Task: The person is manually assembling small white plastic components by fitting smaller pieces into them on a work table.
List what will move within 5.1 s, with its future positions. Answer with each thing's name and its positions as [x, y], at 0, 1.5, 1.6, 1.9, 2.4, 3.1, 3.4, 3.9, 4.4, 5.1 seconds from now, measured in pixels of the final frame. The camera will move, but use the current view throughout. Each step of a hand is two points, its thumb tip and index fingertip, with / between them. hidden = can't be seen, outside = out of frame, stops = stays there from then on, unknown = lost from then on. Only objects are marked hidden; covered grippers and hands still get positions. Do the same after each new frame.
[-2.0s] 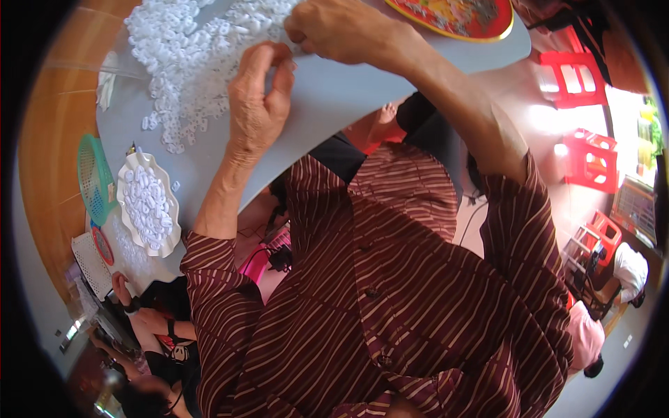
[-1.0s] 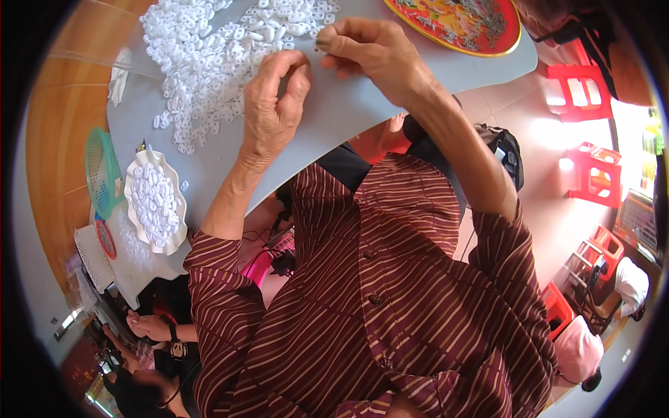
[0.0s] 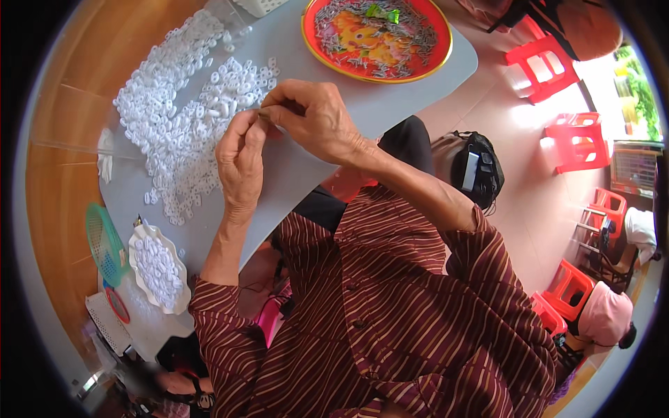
white plastic base piece: [258, 111] [273, 122] [272, 123] [274, 123] [281, 123] [285, 123] [287, 125] [284, 121] [284, 116] [291, 111]
small metal insert: hidden hidden hidden [306, 79] [281, 115] [281, 117] [285, 121] [282, 118] [284, 115] [291, 108]
left hand: [258, 119]/[266, 119] [266, 125]/[275, 124] [265, 125]/[274, 124] [265, 123]/[274, 126] [273, 126]/[279, 127] [278, 127]/[282, 126] [282, 127]/[282, 126] [285, 128]/[284, 125] [282, 125]/[283, 123] [260, 106]/[262, 95]
right hand: [269, 111]/[268, 110] [372, 34]/[378, 24] [372, 34]/[377, 23] [311, 77]/[312, 77] [287, 107]/[283, 95] [289, 112]/[284, 96] [290, 113]/[286, 105] [287, 113]/[290, 111] [288, 114]/[288, 111] [293, 110]/[294, 109]

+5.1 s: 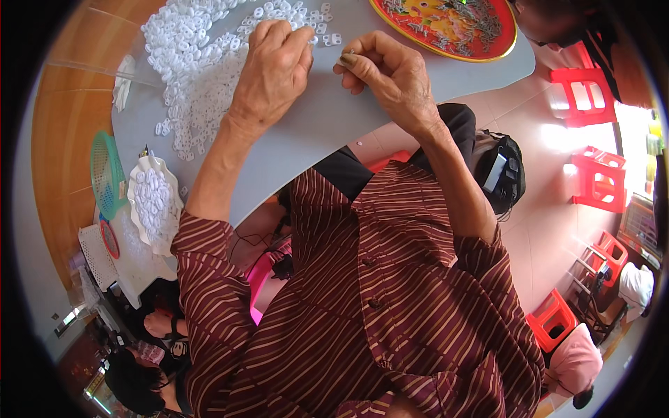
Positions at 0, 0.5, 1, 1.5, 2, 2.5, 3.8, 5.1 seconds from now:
white plastic base piece: [343, 61] [341, 59] [342, 64] [335, 72] [338, 67] [333, 73] [341, 77] hidden
white plastic cover piece: hidden [317, 44] [321, 56] [326, 60] [335, 57] [334, 63] [339, 74] hidden
left hand: [306, 50]/[312, 38] [314, 49]/[311, 42] [314, 49]/[326, 54] [324, 55]/[332, 57] [328, 47]/[334, 61] [325, 57]/[326, 61] [328, 69]/[329, 74] [315, 75]/[323, 86]
right hand: [346, 59]/[345, 59] [342, 65]/[340, 59] [346, 68]/[341, 51] [345, 72]/[339, 52] [346, 66]/[343, 45] [331, 87]/[334, 55] [337, 87]/[341, 73] outside

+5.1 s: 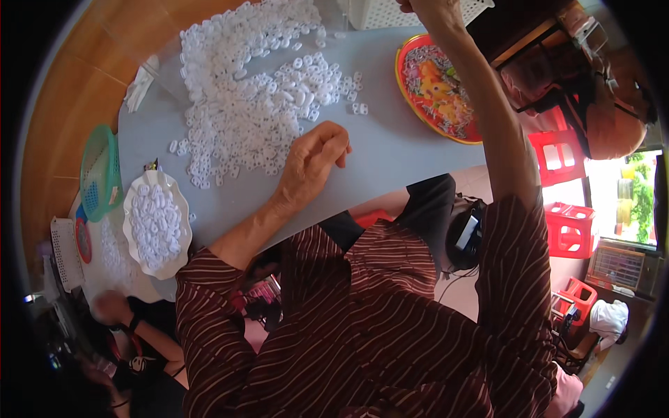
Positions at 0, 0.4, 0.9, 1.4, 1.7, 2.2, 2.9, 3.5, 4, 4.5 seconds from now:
white plastic base piece: hidden hidden hidden [352, 121] [357, 122] [353, 141] [353, 144] [355, 144] [349, 146] [350, 146]
left hand: [351, 136]/[353, 146] [355, 135]/[355, 147] [357, 137]/[357, 149] [350, 119]/[348, 123] [351, 119]/[352, 124] [351, 139]/[351, 148] [351, 142]/[351, 148] [351, 143]/[352, 151] [346, 145]/[347, 152] [349, 144]/[347, 150]
right hand: outside [355, 69]/[350, 66] [359, 82]/[353, 76] [360, 122]/[353, 121] [370, 122]/[361, 118] [457, 94]/[453, 89] [462, 90]/[463, 85] [433, 91]/[438, 90] [437, 88]/[437, 87] [434, 85]/[434, 82]

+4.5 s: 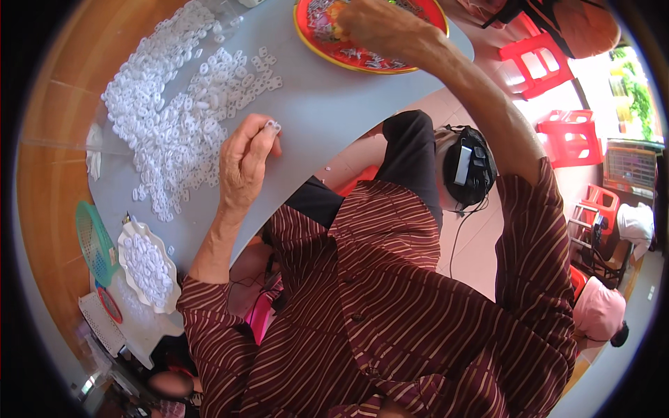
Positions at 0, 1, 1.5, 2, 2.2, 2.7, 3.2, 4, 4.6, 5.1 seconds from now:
white plastic base piece: [273, 126] [277, 117] [281, 115] [276, 113] [278, 114] [277, 113] [285, 101] [283, 102] [293, 91] [282, 104]
white plastic cover piece: hidden hidden hidden hidden hidden hidden hidden [228, 83] [273, 93] [274, 92]
left hand: [270, 126]/[273, 132] [272, 117]/[278, 123] [279, 119]/[282, 124] [274, 116]/[279, 117] [275, 120]/[281, 123] [278, 121]/[283, 120] [211, 91]/[210, 89] [225, 91]/[227, 83] [260, 96]/[277, 94] [262, 91]/[276, 98]
right hand: [348, 25]/[348, 22] [284, 106]/[279, 89] [287, 108]/[285, 106] [280, 97]/[284, 103] [280, 104]/[283, 106] [282, 114]/[284, 110] [289, 106]/[290, 104] [287, 109]/[289, 104] [295, 89]/[288, 87] [288, 103]/[287, 92]

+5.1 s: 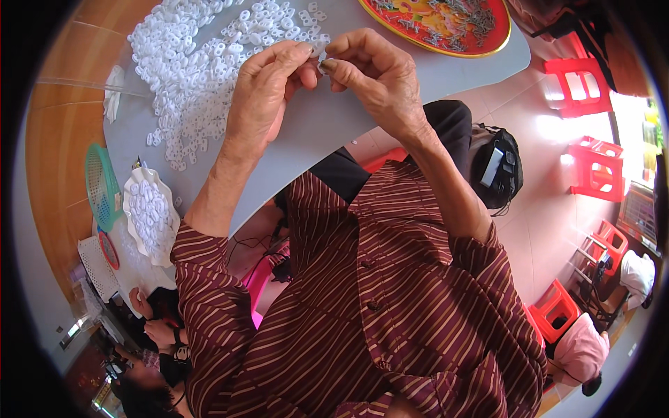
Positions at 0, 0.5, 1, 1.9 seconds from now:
white plastic cover piece: [316, 51] [317, 53] [316, 58] [322, 68]
left hand: [303, 48]/[316, 58] [308, 51]/[312, 66] [311, 59]/[311, 71] [307, 64]/[308, 63]
right hand: [329, 65]/[330, 54] [332, 67]/[330, 46] [329, 69]/[326, 48] [317, 91]/[320, 65]

